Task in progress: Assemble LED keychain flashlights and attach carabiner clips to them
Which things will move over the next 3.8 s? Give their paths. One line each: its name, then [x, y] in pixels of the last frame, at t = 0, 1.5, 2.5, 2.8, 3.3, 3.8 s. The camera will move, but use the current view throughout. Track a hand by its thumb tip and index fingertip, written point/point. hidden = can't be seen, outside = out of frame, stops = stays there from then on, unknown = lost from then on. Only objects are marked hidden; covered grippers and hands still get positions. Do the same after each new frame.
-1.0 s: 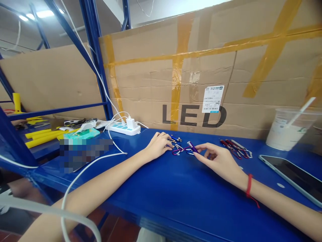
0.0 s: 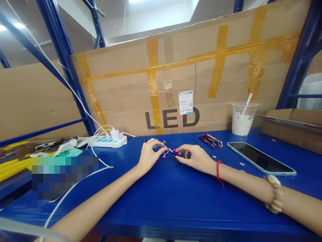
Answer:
purple keychain flashlight body: [174, 152] [169, 150] [166, 159] [166, 160] [169, 160] [169, 161]
left hand: [166, 147]/[165, 147] [173, 153]/[173, 144] [172, 158]/[166, 161] [172, 158]/[165, 162] [174, 159]/[167, 163] [174, 160]/[167, 164]
right hand: [177, 157]/[175, 155] [177, 155]/[176, 153] [178, 145]/[193, 154] [176, 153]/[192, 160] [176, 154]/[190, 162] [179, 169]/[177, 163]

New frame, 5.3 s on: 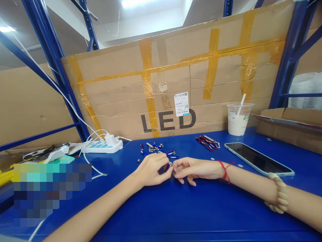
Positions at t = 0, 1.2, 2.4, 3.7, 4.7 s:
left hand: [171, 167]/[166, 171] [167, 169]/[158, 175] stops
right hand: [176, 178]/[176, 173] [175, 178]/[174, 176] [173, 155]/[176, 163] [178, 172]/[184, 171] [173, 173]/[177, 178]

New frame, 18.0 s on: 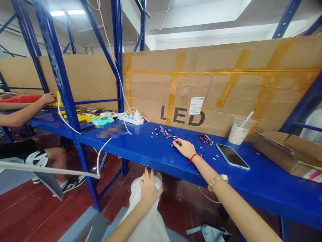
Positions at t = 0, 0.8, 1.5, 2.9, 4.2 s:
purple keychain flashlight body: hidden hidden [164, 139] [153, 133] [166, 139]
left hand: [159, 187]/[152, 170] [161, 212]/[163, 210] [167, 138]/[168, 139] [158, 130]/[159, 130] [171, 140]/[170, 138]
right hand: [174, 141]/[174, 144] [173, 140]/[175, 143] [176, 143]/[175, 142] [186, 134]/[186, 132] [179, 138]/[177, 138]

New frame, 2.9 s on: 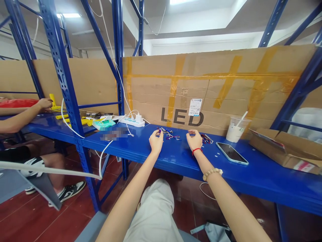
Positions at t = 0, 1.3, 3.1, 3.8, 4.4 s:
purple keychain flashlight body: [158, 134] [171, 139] stops
left hand: [163, 131]/[163, 131] [176, 140]/[175, 138] [173, 135]/[173, 135] [174, 138]/[175, 137] [175, 138]/[175, 137]
right hand: [189, 134]/[188, 132] [182, 138]/[180, 139] [182, 139]/[183, 140] [177, 133]/[176, 133] [175, 137]/[174, 137]

